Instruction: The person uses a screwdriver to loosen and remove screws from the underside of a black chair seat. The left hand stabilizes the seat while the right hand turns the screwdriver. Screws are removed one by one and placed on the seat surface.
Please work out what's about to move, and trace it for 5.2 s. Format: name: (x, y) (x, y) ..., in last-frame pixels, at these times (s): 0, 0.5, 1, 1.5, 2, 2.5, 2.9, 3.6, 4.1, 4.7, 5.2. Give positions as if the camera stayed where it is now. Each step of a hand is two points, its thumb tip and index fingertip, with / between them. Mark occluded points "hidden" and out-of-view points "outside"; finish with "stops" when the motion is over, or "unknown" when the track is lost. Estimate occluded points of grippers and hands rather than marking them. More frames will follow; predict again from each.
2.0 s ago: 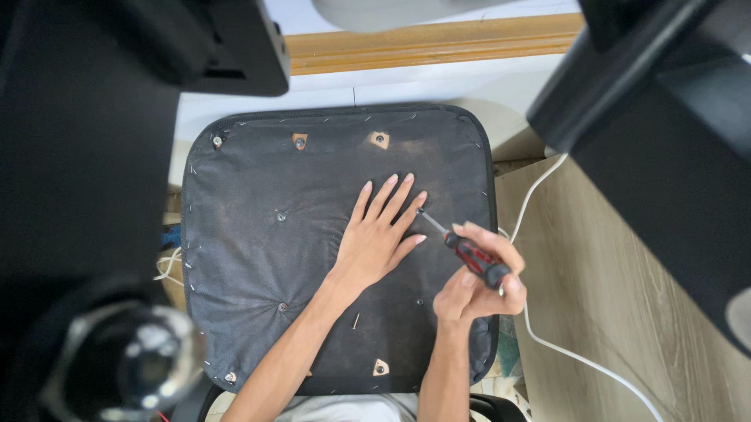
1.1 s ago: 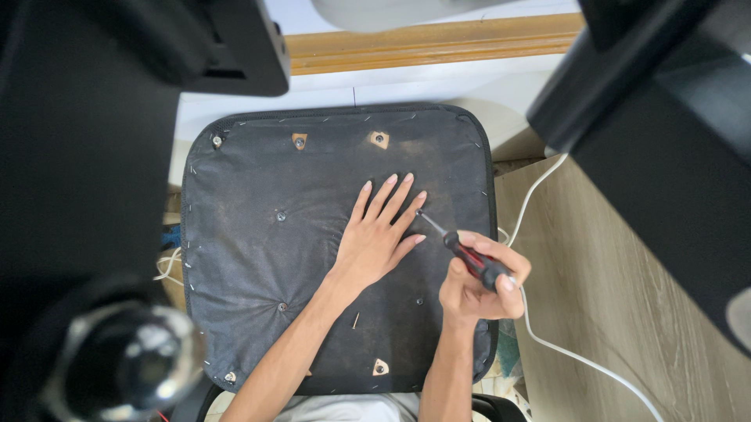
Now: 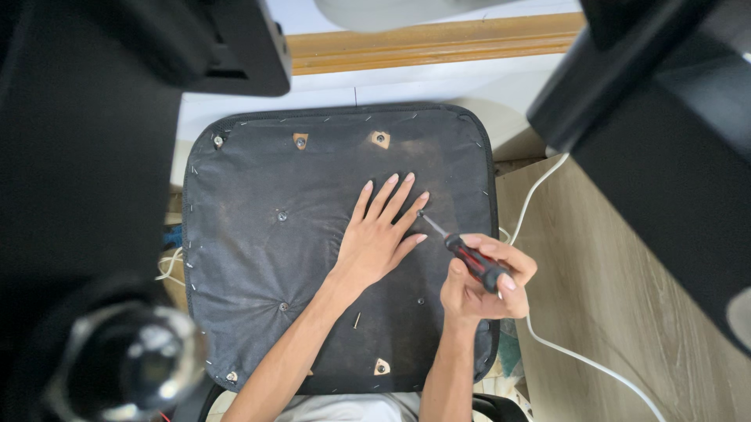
red and black screwdriver: (467, 253) (463, 249) (463, 251) (471, 249) (469, 245) (474, 247) (475, 245) (471, 252) (478, 247) (484, 258) (484, 254)
left hand: (424, 237)/(424, 193) (423, 237)/(423, 193) (424, 237)/(417, 189) (425, 236)/(412, 183) (424, 235)/(412, 184) (425, 235)/(413, 184) (417, 251)/(412, 201) (424, 248)/(422, 199) (427, 250)/(422, 200) (427, 257)/(418, 199) (426, 259)/(419, 202)
right hand: (454, 261)/(506, 276) (463, 268)/(512, 268) (453, 260)/(503, 271) (475, 252)/(528, 270) (462, 259)/(515, 265) (467, 259)/(525, 267) (474, 258)/(535, 261) (460, 262)/(514, 272) (481, 263)/(532, 264) (477, 263)/(537, 279) (491, 262)/(542, 276)

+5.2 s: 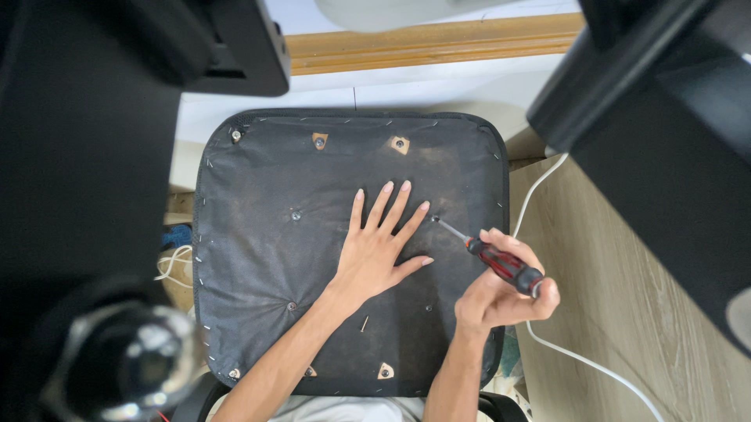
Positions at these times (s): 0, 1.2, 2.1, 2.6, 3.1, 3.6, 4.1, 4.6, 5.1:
right hand: (497, 264)/(549, 278) (474, 265)/(531, 283) (484, 281)/(536, 279) (477, 260)/(530, 276) (476, 264)/(529, 282) (488, 269)/(540, 275) (472, 271)/(527, 281) (479, 271)/(530, 281) (493, 270)/(545, 272)

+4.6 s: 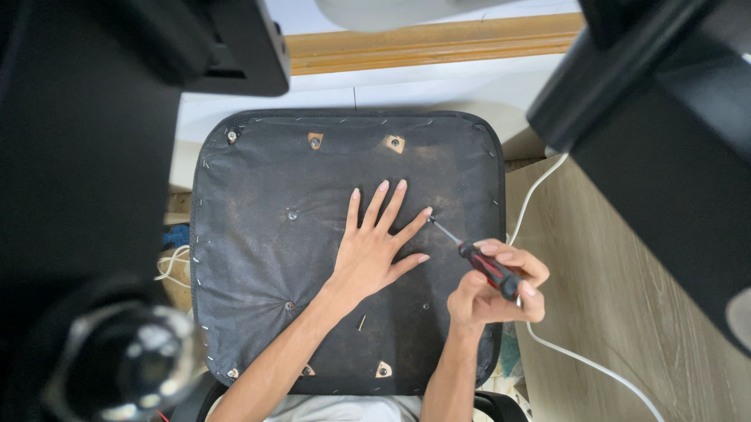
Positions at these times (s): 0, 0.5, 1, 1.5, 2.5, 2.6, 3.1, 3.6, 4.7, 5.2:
red and black screwdriver: (480, 259) (482, 253) (478, 257) (484, 255) (481, 258) (482, 255) (485, 252) (486, 258) (488, 219) (483, 246)
left hand: (427, 258)/(429, 209) (427, 256)/(428, 208) (428, 257)/(429, 208) (429, 256)/(431, 208) (428, 258)/(430, 209) (428, 258)/(429, 209) (428, 257)/(430, 209) (429, 258)/(429, 209) (426, 255)/(412, 198) (426, 257)/(413, 199)
right hand: (478, 270)/(528, 280) (491, 269)/(544, 271) (470, 268)/(525, 278) (484, 266)/(540, 275) (471, 268)/(524, 279) (493, 253)/(539, 272) (484, 266)/(532, 270) (481, 262)/(537, 276) (533, 277)/(498, 217) (525, 259)/(506, 238)

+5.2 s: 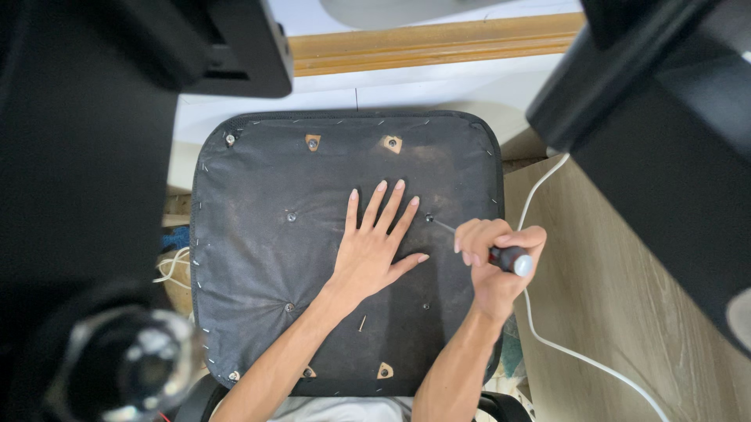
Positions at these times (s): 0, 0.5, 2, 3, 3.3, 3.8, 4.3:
red and black screwdriver: (483, 246) (486, 245) (489, 256) (485, 264) (482, 259) (489, 257) (479, 252)
left hand: (427, 257)/(413, 200) (428, 258)/(416, 200) (432, 260)/(432, 213) (431, 260)/(419, 201) (431, 260)/(419, 201) (431, 260)/(419, 201) (419, 263)/(419, 213)
right hand: (525, 259)/(506, 238) (534, 301)/(506, 237) (520, 303)/(499, 262) (524, 327)/(510, 260) (501, 304)/(504, 256) (529, 317)/(508, 253) (514, 293)/(492, 250)

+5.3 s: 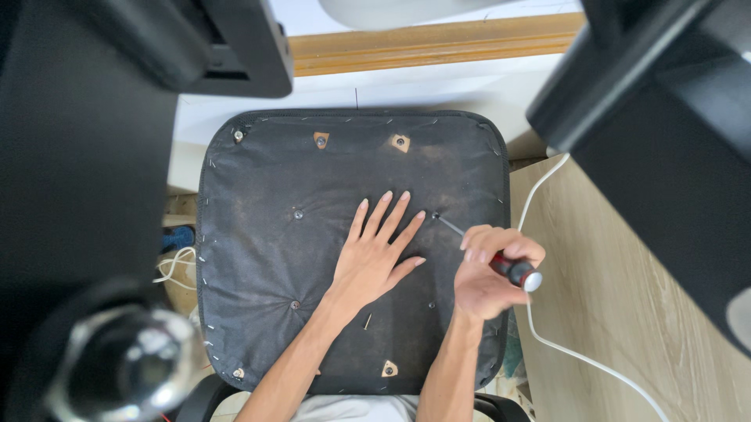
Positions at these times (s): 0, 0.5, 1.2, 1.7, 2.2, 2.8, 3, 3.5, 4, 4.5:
red and black screwdriver: (489, 253) (487, 249) (485, 247) (500, 241) (496, 202) (499, 219) (500, 230) (505, 222) (506, 234) (496, 237)
left hand: (423, 261)/(421, 213) (424, 259)/(414, 207) (426, 259)/(408, 202) (425, 260)/(410, 206) stops
right hand: (528, 304)/(509, 252) (523, 290)/(502, 248) (521, 289)/(497, 246) (522, 238)/(546, 231) (497, 189)/(556, 174) (512, 226)/(574, 214) (507, 223)/(565, 227) (550, 245)/(576, 216) (564, 254)/(547, 228) (544, 275)/(526, 230)

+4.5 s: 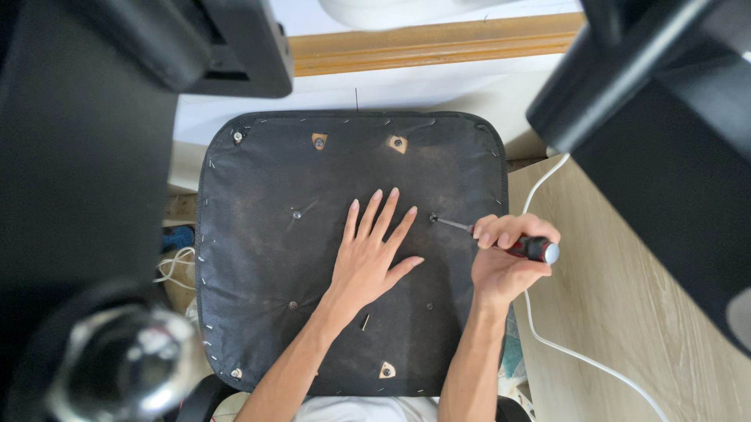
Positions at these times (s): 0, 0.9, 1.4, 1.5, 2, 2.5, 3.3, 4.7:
right hand: (545, 274)/(526, 230) (547, 268)/(527, 231) (545, 274)/(526, 233) (550, 276)/(525, 235) (560, 269)/(520, 234) (556, 267)/(520, 231) (537, 268)/(522, 231) (552, 266)/(517, 231)

